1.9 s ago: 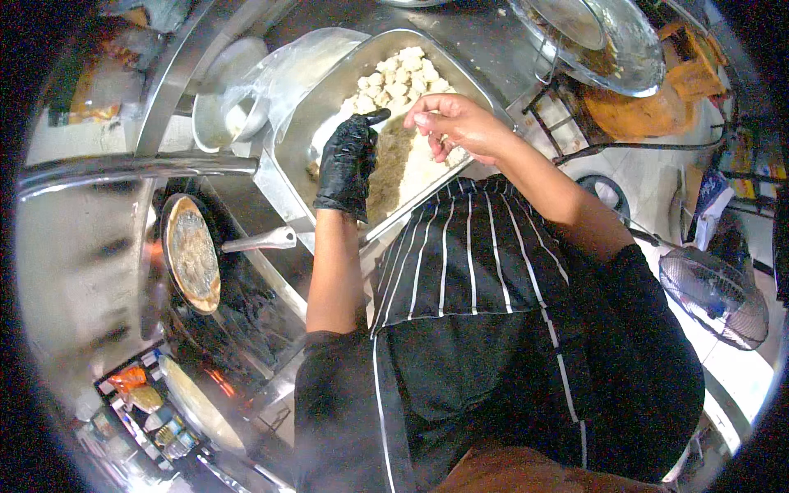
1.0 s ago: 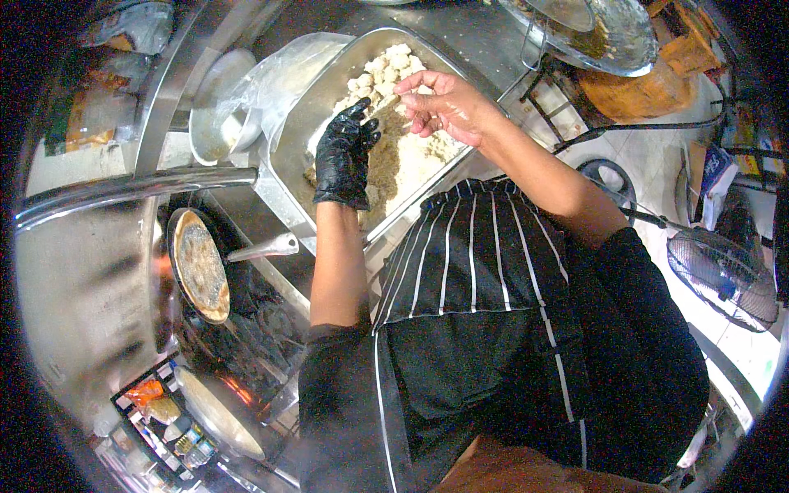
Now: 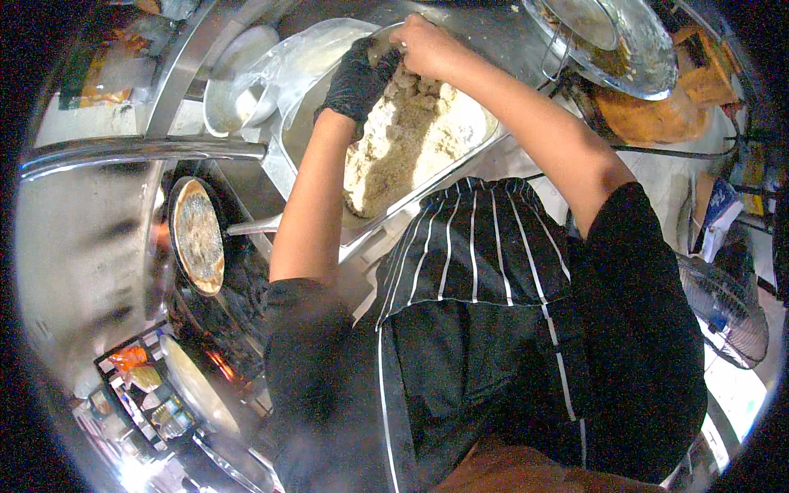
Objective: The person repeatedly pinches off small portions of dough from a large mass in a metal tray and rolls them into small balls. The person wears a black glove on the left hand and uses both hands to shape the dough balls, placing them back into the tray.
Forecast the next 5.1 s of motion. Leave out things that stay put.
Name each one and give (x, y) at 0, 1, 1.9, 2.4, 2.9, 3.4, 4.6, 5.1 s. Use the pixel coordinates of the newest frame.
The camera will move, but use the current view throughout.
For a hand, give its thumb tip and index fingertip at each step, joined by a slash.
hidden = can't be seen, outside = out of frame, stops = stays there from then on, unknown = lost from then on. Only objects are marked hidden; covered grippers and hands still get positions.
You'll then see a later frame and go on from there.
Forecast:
small dough ball: hidden hidden (469, 95) (455, 79) (462, 91) hidden hidden hidden
left hand: (388, 59)/(381, 61) (379, 132)/(368, 128) (394, 119)/(403, 116) (438, 154)/(441, 140) (401, 117)/(408, 104) (360, 89)/(379, 103) (363, 90)/(381, 97) (390, 108)/(393, 108)
right hand: (404, 57)/(396, 41) (432, 57)/(442, 88) (458, 59)/(463, 90) (446, 72)/(436, 76) (450, 67)/(444, 78) (452, 54)/(470, 92) (443, 69)/(448, 85) (457, 54)/(462, 89)

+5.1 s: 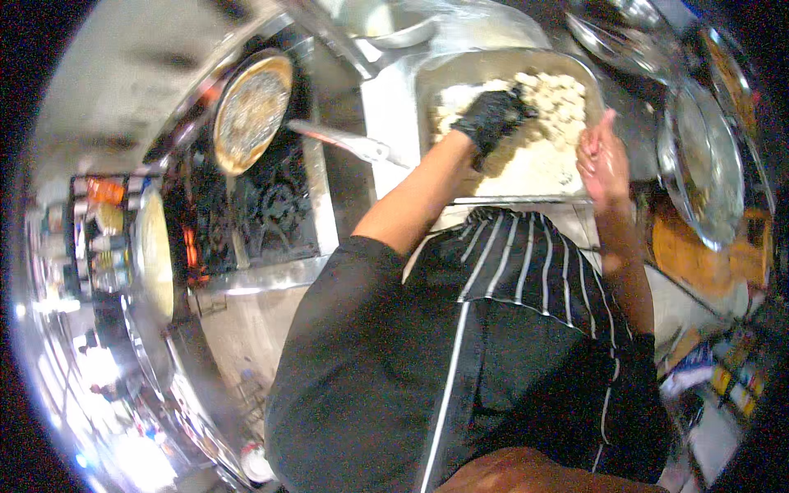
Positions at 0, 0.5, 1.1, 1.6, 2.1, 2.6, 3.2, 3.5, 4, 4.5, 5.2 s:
small dough ball: hidden (594, 130) (579, 96) (566, 72) hidden hidden hidden hidden hidden hidden hidden
small dough ball: hidden hidden hidden hidden hidden hidden (582, 134) (583, 130) (600, 131) (579, 130) (553, 130)
left hand: (520, 116)/(522, 117) (512, 97)/(516, 92) (487, 60)/(491, 86) (526, 129)/(529, 114) (539, 184)/(540, 165) (469, 123)/(470, 113) (553, 134)/(568, 97) (536, 168)/(538, 145) (469, 154)/(475, 148) (489, 151)/(486, 133) (553, 140)/(557, 132)
right hand: (607, 115)/(593, 143) (582, 121)/(578, 117) (581, 87)/(568, 116) (548, 58)/(558, 54) (576, 130)/(574, 125) (570, 132)/(569, 129) (571, 119)/(550, 132) (591, 109)/(566, 127) (588, 106)/(579, 131) (529, 173)/(537, 167) (561, 111)/(540, 112)

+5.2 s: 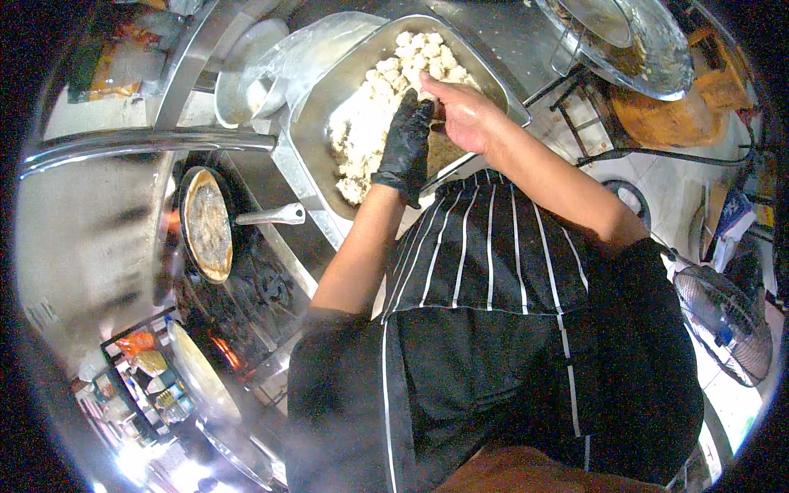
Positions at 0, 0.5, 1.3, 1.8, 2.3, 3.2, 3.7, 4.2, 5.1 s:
small dough ball: (427, 97) (437, 108) (446, 103) (453, 96) (461, 89) (458, 102) (457, 96) (455, 91) (445, 55)
left hand: (432, 106)/(436, 94) (365, 96)/(378, 110) (376, 118)/(380, 113) (395, 133)/(399, 127) (348, 107)/(356, 97) (339, 121)/(335, 119) (421, 145)/(427, 133) (388, 167)/(402, 150) (365, 157)/(383, 146)
right hand: (419, 77)/(405, 90) (424, 75)/(408, 86) (433, 73)/(423, 82) (436, 59)/(437, 82) (452, 65)/(453, 77) (441, 75)/(445, 79) (472, 33)/(480, 71) (441, 69)/(441, 70) (425, 52)/(428, 59)

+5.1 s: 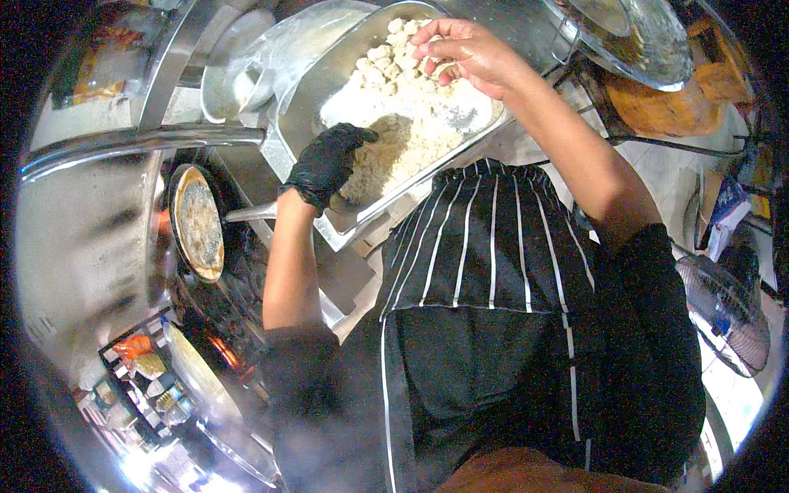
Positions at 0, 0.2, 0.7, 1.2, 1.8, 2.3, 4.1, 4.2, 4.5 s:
small dough ball: (438, 43) (423, 41) (389, 36) (387, 36) hidden hidden hidden hidden hidden
small dough ball: hidden hidden hidden hidden (351, 100) hidden hidden hidden (373, 79)
left hand: (357, 151)/(374, 139) (342, 142)/(358, 123) (367, 129)/(376, 118) (384, 127)/(373, 119) (363, 109)/(363, 104) (353, 89)/(360, 109) (343, 80)/(360, 102) (347, 79)/(364, 94) (375, 84)/(380, 66)
right hand: (417, 40)/(420, 47) (409, 23)/(420, 43) (364, 37)/(376, 50) (375, 70)/(370, 39) (420, 70)/(424, 73) (434, 33)/(442, 66) (426, 42)/(438, 77) (424, 44)/(434, 75) (424, 69)/(421, 62)

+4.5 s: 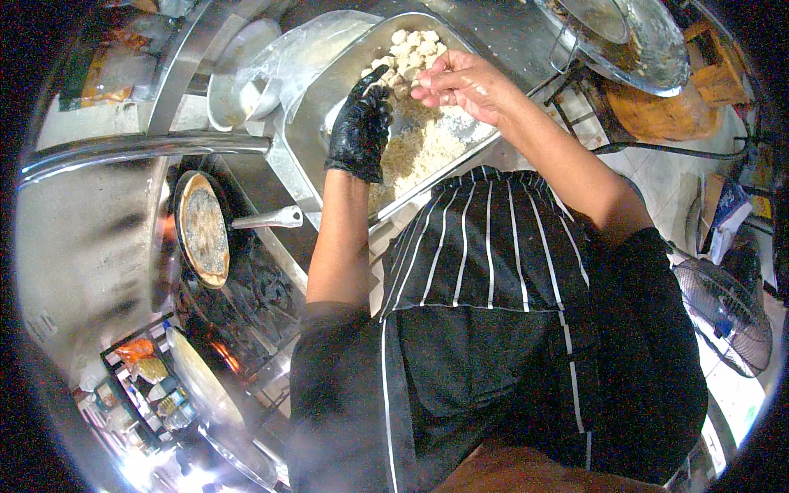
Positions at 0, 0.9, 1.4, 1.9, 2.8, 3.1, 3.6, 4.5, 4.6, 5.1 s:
small dough ball: (434, 84) (440, 75) (441, 77) (442, 79) (398, 38) hidden hidden hidden hidden hidden
left hand: (378, 93)/(383, 76) (377, 84)/(383, 73) (361, 79)/(384, 85) (378, 93)/(389, 89) (382, 73)/(370, 53) (378, 184)/(377, 151) (363, 124)/(368, 108) (400, 110)/(399, 90) (399, 108)/(402, 94) (349, 79)/(358, 102)
right hand: (425, 79)/(423, 72) (431, 51)/(423, 63) (428, 43)/(435, 73) (424, 76)/(427, 80) (413, 55)/(404, 44) (416, 86)/(416, 79) (386, 121)/(383, 113) (411, 109)/(407, 99) (411, 105)/(403, 97) (434, 49)/(451, 85)

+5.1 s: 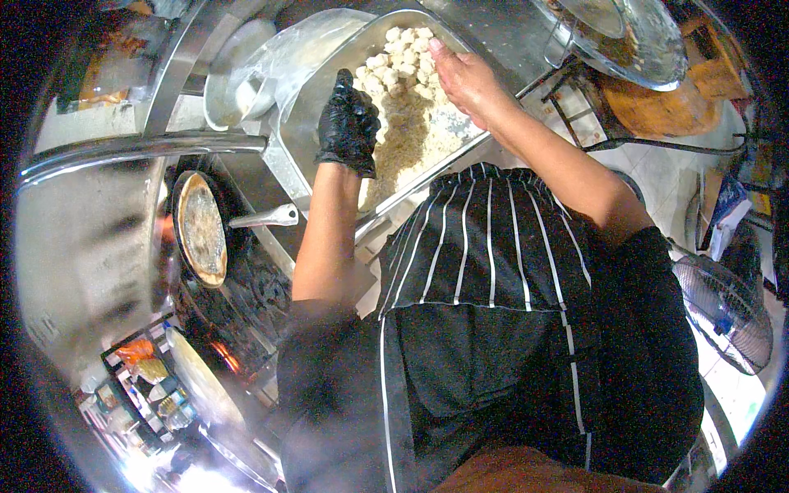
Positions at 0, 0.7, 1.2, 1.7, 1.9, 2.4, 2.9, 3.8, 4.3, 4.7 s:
left hand: (344, 76)/(353, 99) (351, 77)/(373, 89) (369, 76)/(382, 67) (334, 67)/(361, 87) (342, 69)/(359, 92) (364, 64)/(380, 61) (377, 47)/(376, 43) (352, 78)/(369, 97) (398, 129)/(395, 115) (386, 108)/(396, 105)
right hand: (428, 45)/(445, 81) (424, 61)/(438, 82) (425, 68)/(420, 74) (423, 47)/(449, 90) (423, 49)/(446, 89) (420, 76)/(423, 89) (416, 65)/(421, 71) (414, 118)/(409, 112) (421, 101)/(413, 94) (426, 72)/(420, 66)

